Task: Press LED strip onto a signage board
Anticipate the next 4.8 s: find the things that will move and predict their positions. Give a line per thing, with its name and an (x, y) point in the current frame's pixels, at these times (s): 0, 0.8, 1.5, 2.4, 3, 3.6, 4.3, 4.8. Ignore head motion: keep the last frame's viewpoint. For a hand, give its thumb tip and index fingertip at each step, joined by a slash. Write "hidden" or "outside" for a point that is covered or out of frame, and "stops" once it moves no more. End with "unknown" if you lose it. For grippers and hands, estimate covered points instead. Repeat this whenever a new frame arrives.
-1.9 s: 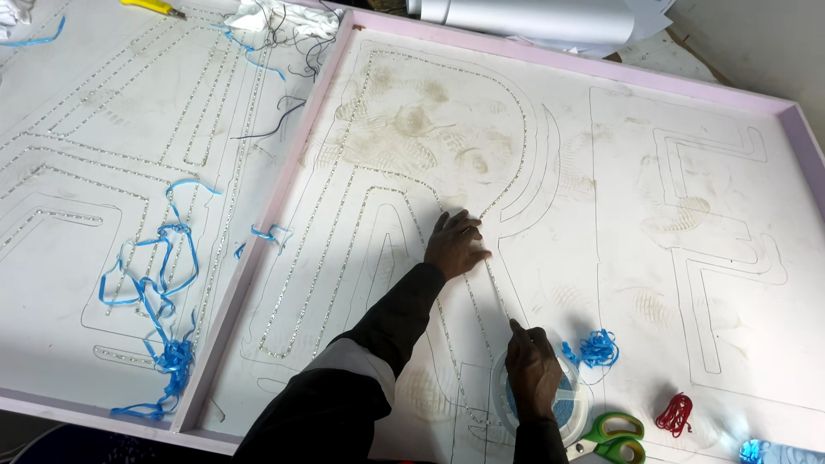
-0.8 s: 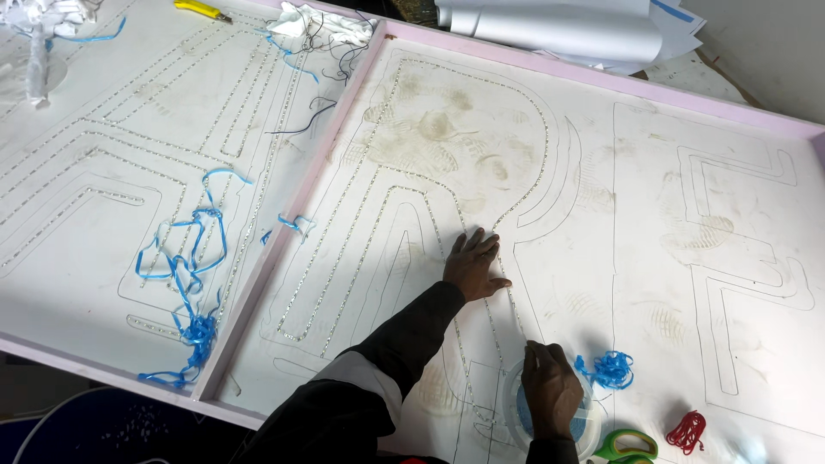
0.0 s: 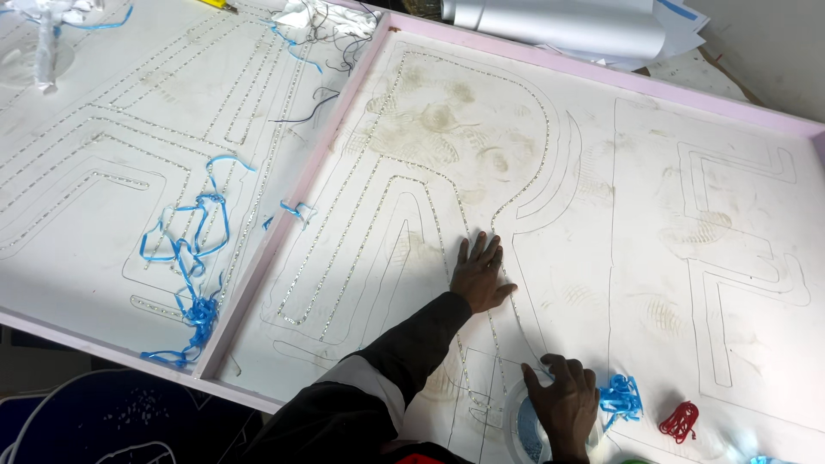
LED strip reel: (548, 419) (608, 444) (645, 424) stops
tangle of blue backing tape: (620, 397) (620, 397) (620, 397) (620, 397) (642, 390) (676, 387) stops
LED strip: (521, 329) (524, 340) (526, 351) (533, 363) (538, 376) (527, 374) (546, 400) (553, 397)
left hand: (515, 287)/(500, 247) (516, 296)/(500, 250) (526, 325)/(510, 274) (534, 351)/(522, 301) (534, 360)/(522, 304) (537, 368)/(522, 307) (546, 387)/(533, 321) (547, 390)/(538, 325)
right hand: (525, 371)/(544, 363) (538, 374)/(558, 367) (547, 393)/(544, 396) (550, 385)/(549, 383) (623, 415)/(617, 418) (529, 398)/(537, 390) (564, 443)/(559, 401) (569, 416)/(566, 389)

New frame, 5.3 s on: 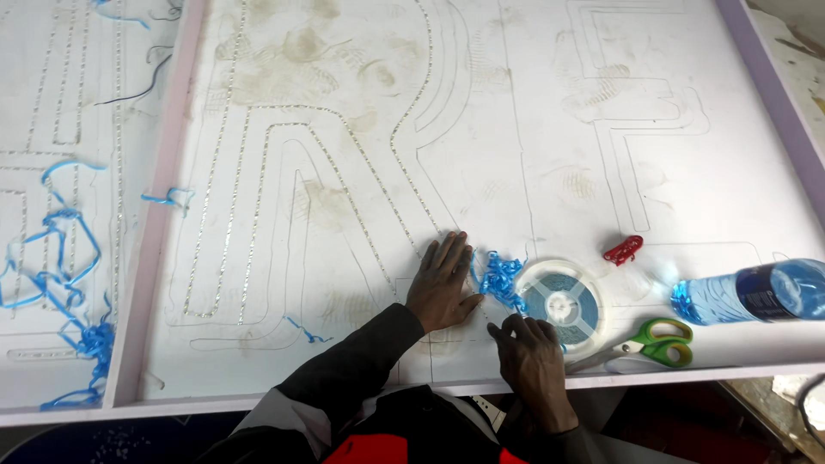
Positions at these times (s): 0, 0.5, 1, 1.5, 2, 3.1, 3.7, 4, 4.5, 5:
green-handled scissors: (639, 345) (639, 345) (634, 350) (637, 344) (587, 267) (512, 297) (524, 326) (581, 334) (583, 342) (565, 327)
LED strip: (487, 316) (487, 321) (487, 322) (490, 326) (493, 329) stops
left hand: (484, 297)/(470, 249) (489, 307)/(480, 255) (491, 311)/(475, 299) (511, 369)/(517, 357) (498, 362)/(516, 352) (515, 376)/(521, 361) (510, 341)/(515, 350) (505, 346)/(515, 353) (502, 349)/(516, 346) (500, 349)/(517, 340)
right hand: (504, 338)/(491, 330) (566, 318)/(562, 307) (656, 346)/(655, 330) (679, 348)/(661, 329) (594, 284)/(582, 264) (528, 320)/(512, 301) (545, 359)/(529, 339) (603, 353)/(591, 358) (612, 347)/(610, 366) (598, 335)/(593, 352)

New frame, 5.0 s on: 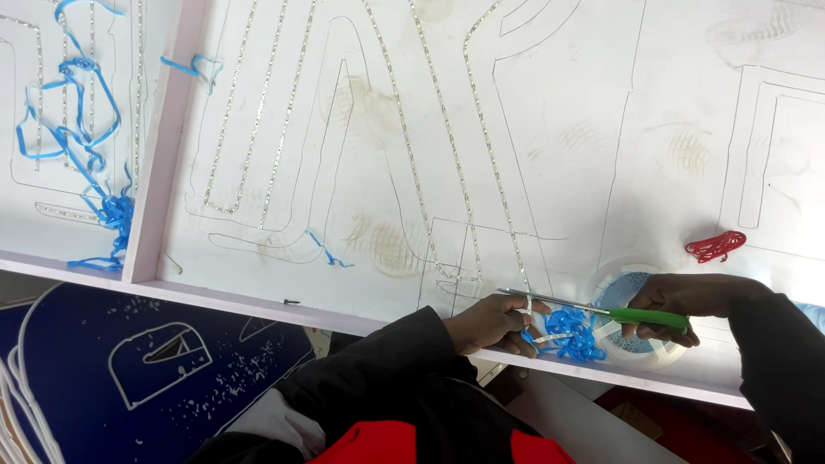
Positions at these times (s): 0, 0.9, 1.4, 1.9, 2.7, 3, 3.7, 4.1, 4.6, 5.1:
LED strip reel: (638, 309) (638, 309) (638, 309) (638, 309) (638, 309) (638, 309) (352, 226) (413, 119) (394, 90) (394, 90)
green-handled scissors: (611, 313) (611, 313) (623, 249) (611, 177) (591, 176) stops
tangle of blue backing tape: (571, 334) (571, 334) (571, 334) (571, 334) (504, 257) (465, 207) (375, 152) (470, 99) (403, 46) (403, 46)
LED strip: (528, 299) (534, 316) (543, 341) (527, 308) (452, 175) (393, 122) (288, 76) (305, 38) (263, 73) (273, 65)
left hand: (530, 318)/(550, 312) (525, 321)/(549, 316) (521, 330)/(514, 330) (524, 315)/(542, 309) (376, 121)/(375, 83) (253, 30)/(255, 5) (149, 61)/(170, 62) (145, 30)/(162, 33) (251, 82)/(270, 81) (230, 47)/(257, 49)
right hand: (647, 332)/(634, 348) (646, 335)/(629, 342) (629, 279)/(620, 276) (646, 220)/(645, 188) (534, 246)/(537, 251) (512, 223)/(521, 234) (424, 88)/(415, 110) outside/(561, 1) (264, 107)/(268, 49) (296, 82)/(286, 69)

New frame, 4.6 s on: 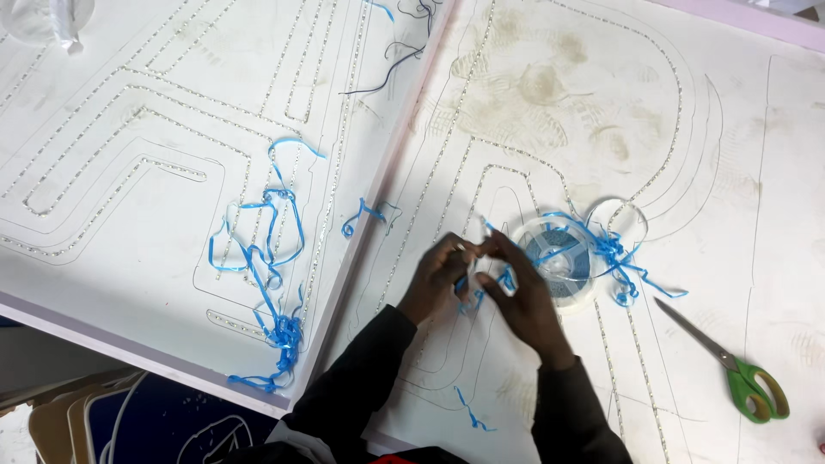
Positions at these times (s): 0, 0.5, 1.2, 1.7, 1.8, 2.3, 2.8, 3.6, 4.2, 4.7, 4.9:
tangle of blue backing tape: (614, 254) (614, 254) (623, 278) (555, 147) stops
LED strip: (480, 247) (484, 240) (482, 238) (504, 197) (514, 185) (508, 132) (498, 106) (488, 120) (485, 122) (486, 119) (496, 110)
left hand: (467, 253)/(475, 249) (461, 226)/(470, 223) (425, 196)/(431, 196) (492, 178)/(495, 174) (506, 178)/(509, 169) (495, 132)/(497, 128) (474, 114)/(482, 111) (469, 131)/(476, 126) (468, 134)/(479, 124) (473, 138)/(483, 133) (471, 140)/(483, 133)
right hand: (478, 277)/(494, 233) (498, 254)/(491, 242) (695, 335)/(688, 320) (567, 249)/(579, 209) (525, 206)/(526, 178) (522, 137)/(520, 127) (516, 99)/(511, 95) (495, 103)/(498, 106) (492, 108)/(495, 108) (486, 107)/(495, 102) (507, 93)/(519, 90)

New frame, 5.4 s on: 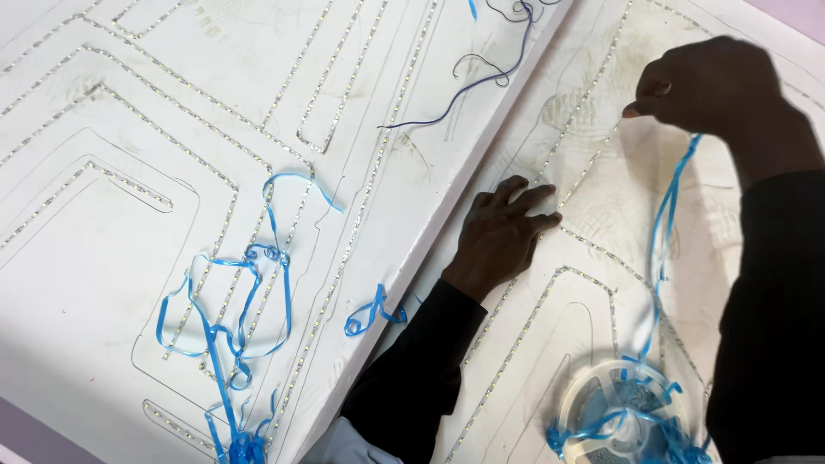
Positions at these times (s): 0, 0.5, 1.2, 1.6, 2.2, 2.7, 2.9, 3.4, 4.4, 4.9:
LED strip: (593, 161) (592, 147) (585, 149) (584, 150) (582, 152) (583, 151) (592, 134) (628, 85) (647, 60) (686, 75)
left hand: (538, 230)/(557, 222) (545, 228)/(556, 220) (540, 227)/(558, 218) (542, 226)/(557, 220) (546, 225)/(557, 221) (549, 218)/(555, 221) (567, 207)/(578, 182) (616, 153)/(618, 106) stops
right hand: (624, 113)/(651, 104) (617, 96)/(631, 93) (604, 100)/(623, 99) (603, 98)/(622, 97) (600, 96)/(618, 93) (599, 98)/(635, 78) (608, 97)/(637, 89) (640, 77)/(645, 60) unknown

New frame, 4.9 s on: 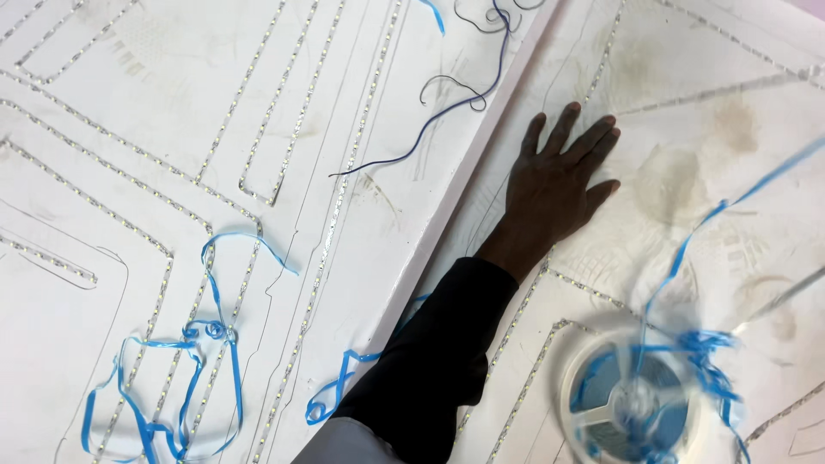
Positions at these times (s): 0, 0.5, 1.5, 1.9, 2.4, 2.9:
LED strip: (703, 94) (663, 87) (647, 100) (646, 74) (629, 73) (633, 60)
left hand: (618, 185)/(617, 134) (616, 184)/(617, 134) (613, 189)/(616, 137) (616, 189)/(617, 136) (620, 190)/(618, 134) (624, 142)/(626, 99)

